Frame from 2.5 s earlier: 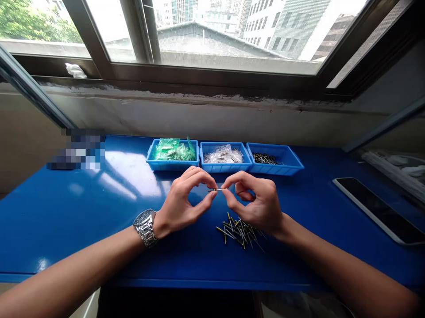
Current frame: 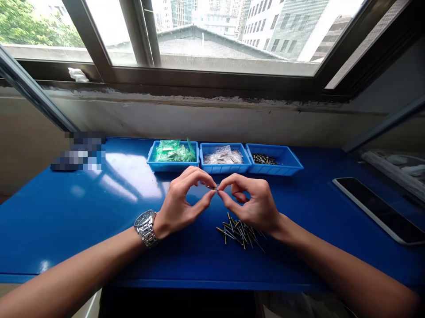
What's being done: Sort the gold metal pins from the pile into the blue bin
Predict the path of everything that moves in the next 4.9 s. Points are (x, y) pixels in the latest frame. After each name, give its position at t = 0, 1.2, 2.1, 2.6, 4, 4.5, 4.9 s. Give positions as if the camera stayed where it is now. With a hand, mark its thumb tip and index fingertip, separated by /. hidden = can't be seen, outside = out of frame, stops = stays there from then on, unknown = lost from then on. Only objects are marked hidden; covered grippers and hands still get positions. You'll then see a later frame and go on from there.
gold-tipped metal pin: (214, 188) (235, 168) hidden hidden hidden hidden hidden
gold-tipped metal pin: hidden hidden (238, 217) (223, 193) (217, 190) stops
left hand: (215, 191)/(216, 187) (212, 185)/(216, 178) (214, 188)/(219, 188) stops
right hand: (219, 194)/(220, 192) (238, 173)/(238, 174) (248, 216)/(248, 220) (231, 197)/(232, 197) (220, 197)/(219, 195) (224, 191)/(224, 189) (224, 191)/(224, 188)

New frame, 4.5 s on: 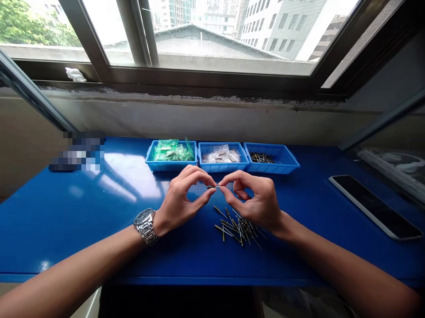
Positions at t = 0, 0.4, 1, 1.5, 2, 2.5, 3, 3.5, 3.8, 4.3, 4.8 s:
gold-tipped metal pin: (215, 186) (215, 185) (216, 185) (217, 189) (214, 187) (217, 190) (225, 173) hidden hidden hidden hidden
gold-tipped metal pin: (220, 213) (220, 213) (220, 213) (220, 213) (220, 213) (220, 213) (220, 213) (220, 213) (221, 212) (216, 201) (215, 189)
left hand: (216, 189)/(215, 187) (215, 188)/(215, 186) (214, 186)/(214, 185) (216, 190)/(217, 189) (216, 190)/(216, 187) (217, 193)/(218, 191) (212, 184)/(216, 174) (209, 182)/(215, 176) (209, 183)/(215, 179) (209, 183)/(216, 180) (217, 191)/(218, 189)
right hand: (221, 189)/(221, 187) (221, 189)/(222, 187) (221, 189)/(220, 187) (221, 191)/(221, 189) (216, 194)/(215, 191) (220, 193)/(220, 191) (230, 178)/(228, 178) (232, 188)/(236, 190) (225, 216)/(227, 215) (220, 202)/(221, 202) (220, 195)/(220, 193)

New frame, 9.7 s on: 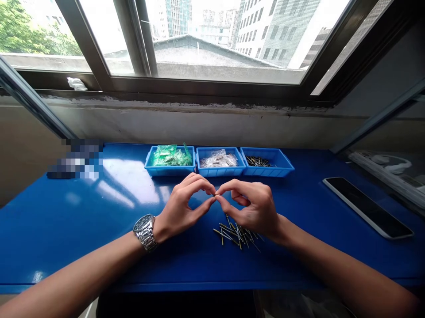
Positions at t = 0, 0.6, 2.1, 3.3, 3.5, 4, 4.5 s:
gold-tipped metal pin: (215, 196) (212, 194) (251, 161) hidden hidden hidden hidden
gold-tipped metal pin: (228, 218) (228, 218) (228, 218) (219, 209) (217, 201) (216, 196) (214, 193)
left hand: (214, 197)/(216, 197) (213, 195)/(215, 193) (209, 189)/(214, 185) (209, 190)/(215, 190) (210, 190)/(214, 188) (214, 196)/(215, 195) (212, 193)/(211, 193)
right hand: (218, 197)/(218, 197) (215, 198)/(215, 195) (253, 160)/(256, 162) (229, 209)/(230, 210) (225, 202)/(227, 202) (222, 198)/(222, 197) (221, 196)/(220, 194)

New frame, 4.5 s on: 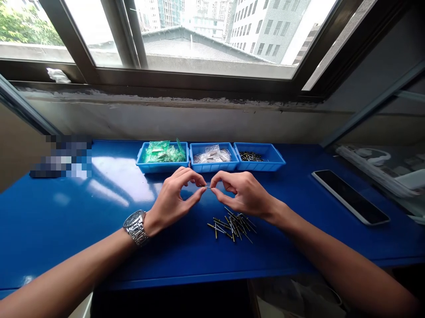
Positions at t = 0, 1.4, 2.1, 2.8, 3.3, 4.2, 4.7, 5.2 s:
gold-tipped metal pin: (207, 187) (207, 189) (204, 187) (208, 187) (206, 188) (213, 176) hidden hidden
left hand: (205, 188)/(204, 187) (208, 192)/(208, 191) (205, 188)/(206, 188) (206, 190)/(208, 189) (205, 188)/(206, 187) (203, 186)/(207, 177) (208, 200)/(208, 194) (200, 185)/(201, 189)
right hand: (214, 191)/(213, 189) (210, 193)/(211, 192) (209, 192)/(208, 190) (212, 189)/(213, 188) (210, 192)/(210, 192) (219, 182)/(219, 182) (232, 173)/(239, 175) (224, 215)/(232, 214)

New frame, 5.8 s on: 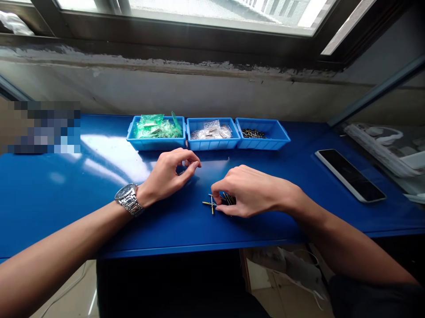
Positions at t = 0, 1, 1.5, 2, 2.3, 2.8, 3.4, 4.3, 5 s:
gold-tipped metal pin: (210, 204) (204, 166) (204, 162) (203, 163) stops
left hand: (199, 163)/(200, 168) (204, 167)/(205, 167) (202, 163)/(204, 163) (202, 164)/(203, 163) (204, 169)/(205, 167) (203, 166)/(204, 163) (207, 170)/(206, 168) (205, 166)/(205, 165) (207, 171)/(210, 161)
right hand: (221, 206)/(223, 205) (211, 170)/(212, 169) (210, 166)/(211, 165) (208, 167)/(209, 167) (208, 169)/(209, 168) (207, 171)/(208, 169) (207, 170)/(210, 170) (210, 167)/(212, 167) (210, 170)/(211, 170)

